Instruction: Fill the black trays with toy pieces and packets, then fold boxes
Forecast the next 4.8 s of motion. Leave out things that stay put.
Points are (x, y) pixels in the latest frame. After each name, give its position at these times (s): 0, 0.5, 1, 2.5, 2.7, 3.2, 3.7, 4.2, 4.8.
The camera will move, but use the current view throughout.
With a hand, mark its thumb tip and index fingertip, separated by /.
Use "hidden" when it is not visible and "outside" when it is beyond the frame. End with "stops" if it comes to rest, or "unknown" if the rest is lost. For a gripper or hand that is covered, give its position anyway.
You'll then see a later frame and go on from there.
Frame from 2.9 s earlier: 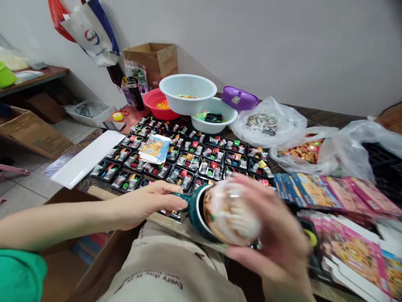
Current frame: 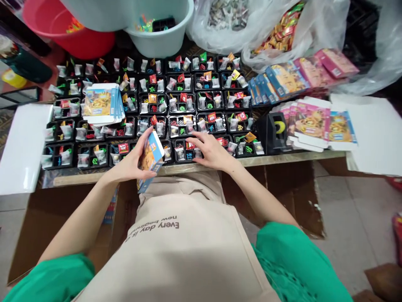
blue and yellow toy box: (150, 158) (161, 157) (164, 152) (193, 146) (192, 150) (195, 149) (194, 149) (203, 150) (208, 152)
left hand: (159, 175)/(154, 128) (166, 171)/(159, 136) (169, 165)/(164, 130) (184, 136)/(187, 137) (184, 140)/(183, 140) (188, 145)/(188, 147) (190, 144)/(189, 146) (196, 153)/(202, 145) (187, 157)/(212, 149)
right hand: (193, 157)/(185, 141) (195, 158)/(181, 136) (190, 156)/(180, 127) (202, 127)/(200, 129) (200, 134)/(203, 136) (207, 139)/(202, 139) (202, 140)/(202, 141) (205, 156)/(201, 155) (283, 149)/(283, 148)

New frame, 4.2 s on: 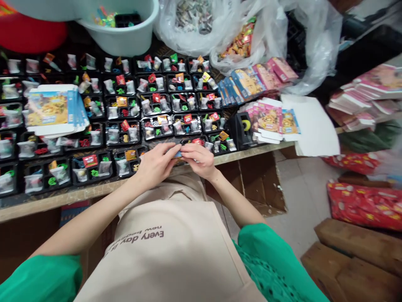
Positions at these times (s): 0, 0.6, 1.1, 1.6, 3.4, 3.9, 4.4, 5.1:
blue and yellow toy box: (179, 154) (176, 156) (180, 156) (176, 153) (251, 72) stops
blue and yellow toy box: (50, 109) (50, 109) (50, 109) (50, 109) (43, 102) (9, 93) (153, 142) (215, 119)
blue and yellow toy box: hidden hidden hidden hidden hidden hidden (30, 102) (66, 101)
left hand: (173, 157)/(178, 149) (164, 162)/(188, 152) (172, 161)/(185, 151) (167, 157)/(174, 149) (29, 101)/(6, 103) outside (153, 150)/(148, 148) (73, 110)/(63, 102)
right hand: (182, 160)/(178, 158) (250, 143)/(250, 143) (251, 152)/(251, 154) (183, 161)/(173, 159) (205, 108)/(206, 100) (187, 120)/(185, 113) (157, 128)/(173, 128) (228, 97)/(228, 108)

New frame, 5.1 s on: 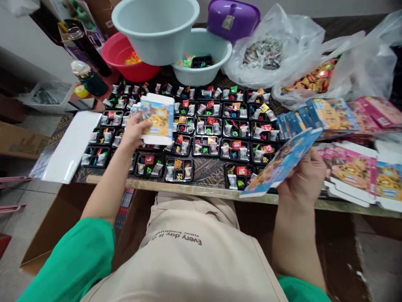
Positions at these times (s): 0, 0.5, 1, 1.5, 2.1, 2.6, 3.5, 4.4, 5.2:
blue and yellow toy box: (283, 163) (213, 172) (221, 173) (225, 170) (234, 170) (228, 171) (228, 179) (238, 185) (249, 190)
blue and yellow toy box: (156, 119) (144, 121) stops
left hand: (156, 125)/(152, 119) (202, 176)/(214, 157) (215, 188)/(224, 163) (217, 181)/(222, 165) (218, 171)/(223, 170) (211, 163)/(212, 162) (217, 169)/(217, 167) (218, 176)/(232, 170) (217, 180)/(235, 175)
right hand: (303, 145)/(296, 152) (215, 156)/(219, 157) (218, 177)/(220, 152) (234, 183)/(232, 154) (228, 172)/(232, 161) (221, 175)/(222, 171) (232, 169)/(231, 168) (301, 190)/(306, 183) (317, 207)/(314, 208)

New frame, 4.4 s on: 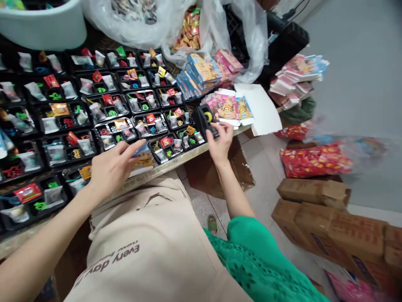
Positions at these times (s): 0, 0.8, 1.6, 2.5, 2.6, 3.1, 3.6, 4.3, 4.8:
blue and yellow toy box: (141, 158) (146, 159) (138, 155) (122, 156) (129, 168) (120, 196) (125, 172) (126, 159) (130, 153)
black tray of toys and packets: (167, 148) (167, 148) (167, 148) (167, 148) (167, 148) (164, 148) (163, 148) (157, 145) (156, 144)
left hand: (138, 156)/(147, 143) (137, 160)/(149, 147) (132, 159)/(135, 150) (95, 155)/(91, 143) (80, 162)/(99, 163) (140, 191)/(130, 150) (131, 184)/(125, 146) (144, 171)/(129, 128) (147, 163)/(137, 127)
right hand: (204, 133)/(206, 126) (218, 139)/(218, 140) (145, 163)/(137, 161) (152, 162)/(153, 157) (156, 159)/(152, 160) (169, 153)/(156, 139) (175, 151)/(156, 136) (161, 159)/(139, 135) (151, 139)/(148, 131)

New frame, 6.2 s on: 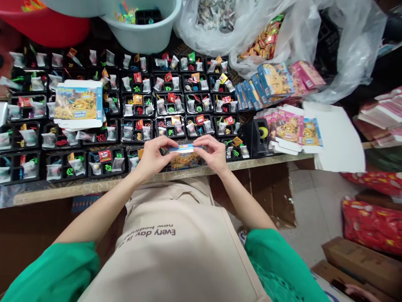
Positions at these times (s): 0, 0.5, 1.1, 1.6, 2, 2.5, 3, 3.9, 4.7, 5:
blue and yellow toy box: (184, 156) (185, 157) (201, 154) (200, 153) (202, 155) (204, 152) (203, 150) (206, 78) stops
blue and yellow toy box: (79, 103) (79, 103) (79, 103) (79, 103) (79, 103) (79, 103) (79, 103) (84, 103) (55, 92) (159, 136)
left hand: (179, 153)/(178, 150) (177, 154)/(177, 158) (191, 156)/(204, 147) (190, 155)/(202, 152) (193, 157)/(203, 154) (192, 157)/(202, 153) (199, 171)/(199, 156) (98, 108)/(65, 96) (46, 83)/(26, 94) (154, 143)/(141, 140)
right hand: (196, 147)/(195, 146) (196, 150)/(195, 149) (271, 152)/(271, 150) (274, 158)/(272, 161) (267, 160)/(264, 161) (210, 155)/(197, 157) (209, 163)/(201, 163) (198, 91)/(211, 69) (182, 121)/(182, 105) (162, 126)/(171, 117)

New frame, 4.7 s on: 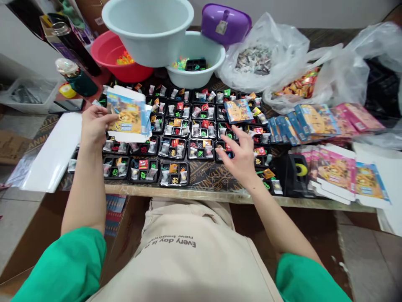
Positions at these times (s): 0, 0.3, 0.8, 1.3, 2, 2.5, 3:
blue and yellow toy box: (126, 114) (200, 160) (209, 168) (219, 180) (219, 181) (225, 185) (232, 187)
left hand: (125, 109)/(111, 114) (193, 165)/(181, 160) (208, 182)/(214, 165) (207, 164)/(211, 168) (213, 173)/(210, 170) (211, 185)/(207, 185) (210, 183)/(234, 182)
right hand: (217, 148)/(218, 135) (202, 151)/(209, 144) (226, 171)/(229, 153) (226, 175)/(223, 168) (228, 172)/(226, 171) (232, 189)/(232, 182) (304, 196)/(305, 193)

